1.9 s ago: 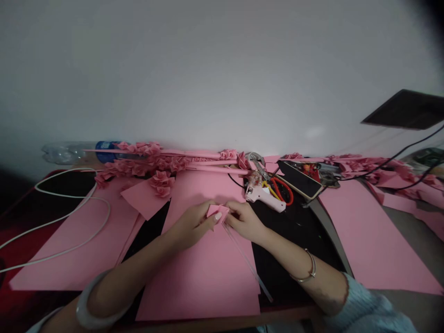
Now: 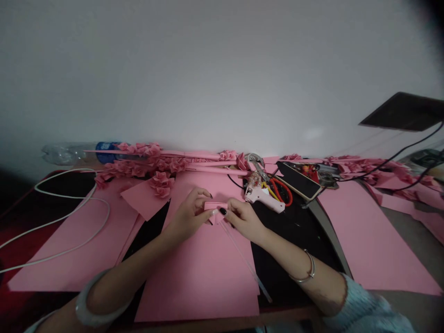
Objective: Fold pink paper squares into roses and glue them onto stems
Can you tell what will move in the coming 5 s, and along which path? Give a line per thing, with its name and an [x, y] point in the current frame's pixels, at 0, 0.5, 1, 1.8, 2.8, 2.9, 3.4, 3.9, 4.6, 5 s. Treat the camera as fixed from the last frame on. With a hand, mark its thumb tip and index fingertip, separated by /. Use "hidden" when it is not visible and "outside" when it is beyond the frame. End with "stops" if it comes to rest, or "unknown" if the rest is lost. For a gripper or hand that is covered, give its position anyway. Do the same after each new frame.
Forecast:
left hand: [218, 211]/[209, 200] [222, 219]/[219, 197] [216, 218]/[218, 198] [211, 207]/[210, 196] [211, 203]/[212, 193] [211, 204]/[211, 194] [217, 213]/[207, 219] [215, 210]/[213, 216] [218, 210]/[219, 211] [217, 207]/[219, 207]
right hand: [221, 209]/[231, 218] [224, 207]/[231, 220] [219, 214]/[225, 216] [224, 211]/[221, 215] [223, 206]/[225, 217] [227, 202]/[227, 211] [223, 210]/[224, 214] [224, 208]/[230, 218] [226, 208]/[217, 193] [228, 207]/[221, 189]

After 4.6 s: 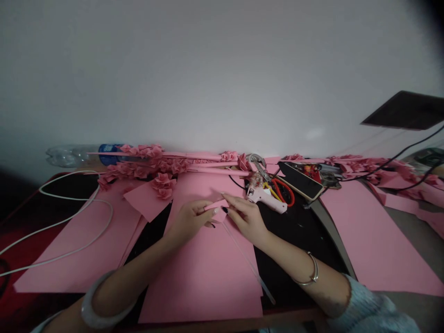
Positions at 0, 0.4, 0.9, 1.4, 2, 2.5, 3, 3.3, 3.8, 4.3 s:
left hand: [220, 211]/[220, 211] [219, 208]/[221, 207] [222, 210]/[223, 211] [219, 207]/[222, 212] [216, 201]/[217, 208] [219, 218]/[221, 204] [221, 217]/[219, 199] [220, 216]/[219, 198] [220, 215]/[219, 198] [220, 218]/[223, 204]
right hand: [228, 208]/[219, 194] [230, 208]/[223, 190] [227, 210]/[219, 205] [227, 208]/[222, 210] [229, 217]/[215, 209] [225, 211]/[224, 199] [225, 209]/[233, 220] [227, 210]/[217, 198] [226, 211]/[217, 203] [223, 211]/[224, 212]

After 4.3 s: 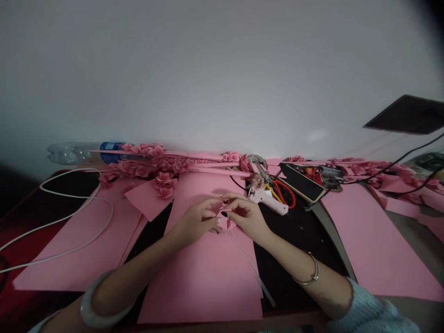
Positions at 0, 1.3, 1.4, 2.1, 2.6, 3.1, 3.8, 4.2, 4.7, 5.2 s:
left hand: [221, 219]/[224, 204] [221, 208]/[223, 210] [221, 207]/[223, 210] [224, 210]/[223, 215] [226, 214]/[219, 217] [226, 224]/[221, 223] [225, 218]/[222, 219] [228, 219]/[226, 216] [225, 228]/[221, 230] [225, 225]/[224, 230]
right hand: [224, 211]/[225, 212] [231, 210]/[218, 206] [231, 210]/[217, 207] [224, 217]/[217, 210] [222, 213]/[229, 212] [225, 213]/[234, 225] [238, 204]/[234, 213] [226, 213]/[230, 210] [225, 216]/[232, 226] [229, 212]/[226, 214]

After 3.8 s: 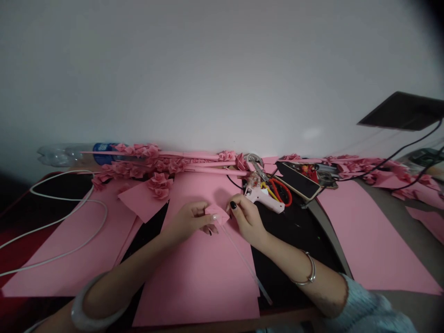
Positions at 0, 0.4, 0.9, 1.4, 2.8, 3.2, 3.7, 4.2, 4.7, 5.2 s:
small folded pink paper square: [217, 214] [216, 214] [216, 220] [216, 221] [214, 216] [213, 217] [212, 216] [216, 227] [220, 224] [214, 217]
left hand: [221, 217]/[219, 219] [224, 219]/[222, 216] [221, 227]/[217, 229] [221, 225]/[220, 230] [221, 217]/[219, 228] [221, 219]/[219, 229] [221, 220]/[218, 228] [219, 233]/[219, 243] [223, 230]/[223, 238] [212, 219]/[205, 228]
right hand: [233, 204]/[230, 213] [222, 213]/[226, 210] [221, 216]/[228, 226] [225, 211]/[222, 214] [228, 214]/[210, 214] [228, 218]/[211, 214] [225, 220]/[210, 215] [217, 225]/[227, 233] [220, 212]/[234, 224] [221, 220]/[226, 228]

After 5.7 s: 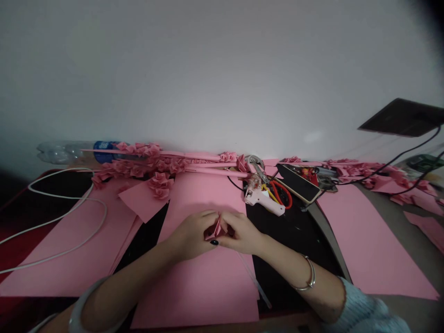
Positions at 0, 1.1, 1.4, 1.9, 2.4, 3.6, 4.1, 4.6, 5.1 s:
small folded pink paper square: [216, 228] [219, 213] [216, 210] [216, 213] [215, 214] [211, 210] [215, 221] [219, 222] [219, 226]
left hand: [219, 235]/[222, 236] [219, 214]/[224, 212] [219, 210]/[221, 211] [217, 206]/[219, 211] [217, 208]/[220, 213] [216, 212]/[217, 214] [217, 225]/[215, 232] [222, 226]/[211, 234] [224, 228]/[226, 232]
right hand: [211, 242]/[228, 233] [223, 212]/[225, 226] [227, 209]/[227, 214] [226, 211]/[215, 212] [227, 213]/[215, 205] [229, 216]/[214, 202] [219, 217]/[231, 227] [222, 213]/[217, 211] [222, 216]/[213, 218]

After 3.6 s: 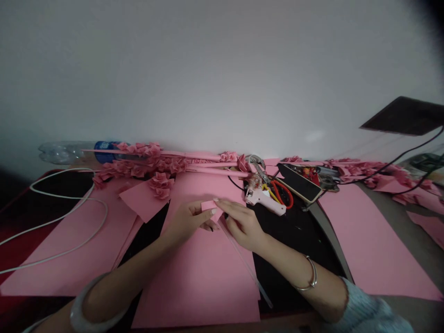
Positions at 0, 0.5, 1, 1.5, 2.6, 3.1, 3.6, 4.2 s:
small folded pink paper square: [212, 210] [215, 220] [220, 222] [220, 225] [219, 231] [218, 231] [217, 228] [219, 221]
left hand: [217, 211]/[217, 214] [218, 225]/[216, 232] [223, 226]/[212, 234] [225, 228]/[227, 232] [221, 232]/[222, 239] [223, 228]/[222, 234] [220, 233]/[224, 237] [223, 223]/[223, 228]
right hand: [230, 216]/[215, 202] [220, 216]/[231, 227] [223, 213]/[217, 211] [222, 215]/[214, 218] [226, 227]/[212, 224] [224, 228]/[209, 220] [218, 225]/[230, 228] [232, 201]/[222, 213]

